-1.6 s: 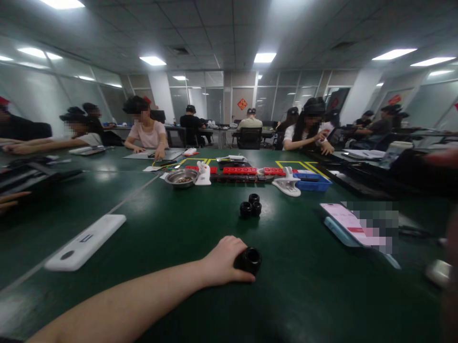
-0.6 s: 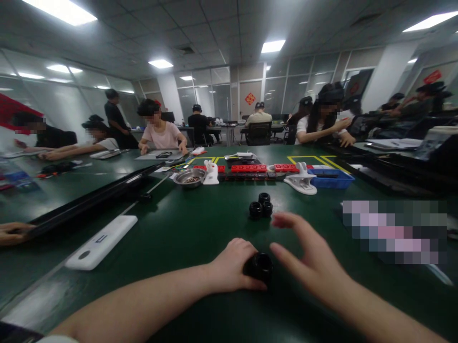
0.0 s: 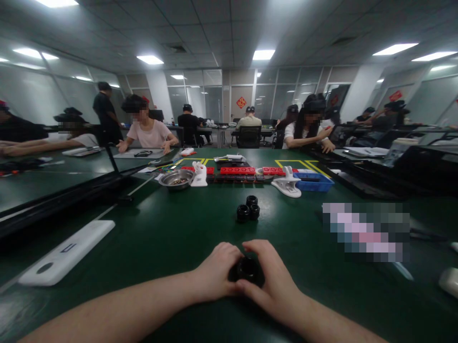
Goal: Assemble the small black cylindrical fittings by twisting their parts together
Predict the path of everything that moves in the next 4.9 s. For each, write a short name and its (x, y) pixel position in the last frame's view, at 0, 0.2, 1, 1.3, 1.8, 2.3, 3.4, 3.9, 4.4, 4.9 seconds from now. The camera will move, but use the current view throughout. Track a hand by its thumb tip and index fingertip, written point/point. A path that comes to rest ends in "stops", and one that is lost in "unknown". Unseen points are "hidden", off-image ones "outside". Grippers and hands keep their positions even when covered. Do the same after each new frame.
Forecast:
right hand: (246, 280)/(240, 251) (251, 278)/(240, 251) (250, 279)/(239, 253) (247, 277)/(244, 247) (248, 276)/(244, 242) (249, 274)/(243, 247) (250, 278)/(243, 247) (252, 280)/(239, 249) (255, 275)/(246, 248) (252, 283)/(242, 249)

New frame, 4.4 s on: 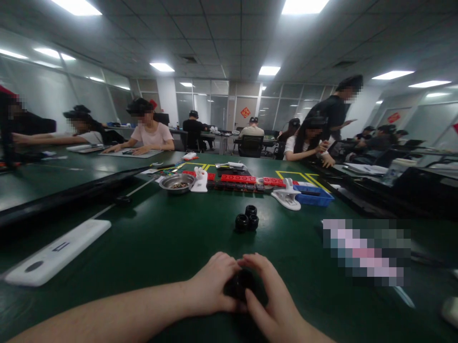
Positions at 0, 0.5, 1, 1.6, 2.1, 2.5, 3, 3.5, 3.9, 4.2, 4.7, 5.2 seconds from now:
right hand: (251, 291)/(244, 261) (248, 300)/(240, 262) (246, 299)/(240, 262) (244, 300)/(238, 265) (246, 297)/(236, 274) (244, 288)/(243, 257) (252, 299)/(239, 262) (253, 301)/(238, 264) (251, 301)/(236, 268) (245, 285)/(245, 255) (242, 289)/(243, 254) (244, 292)/(242, 259)

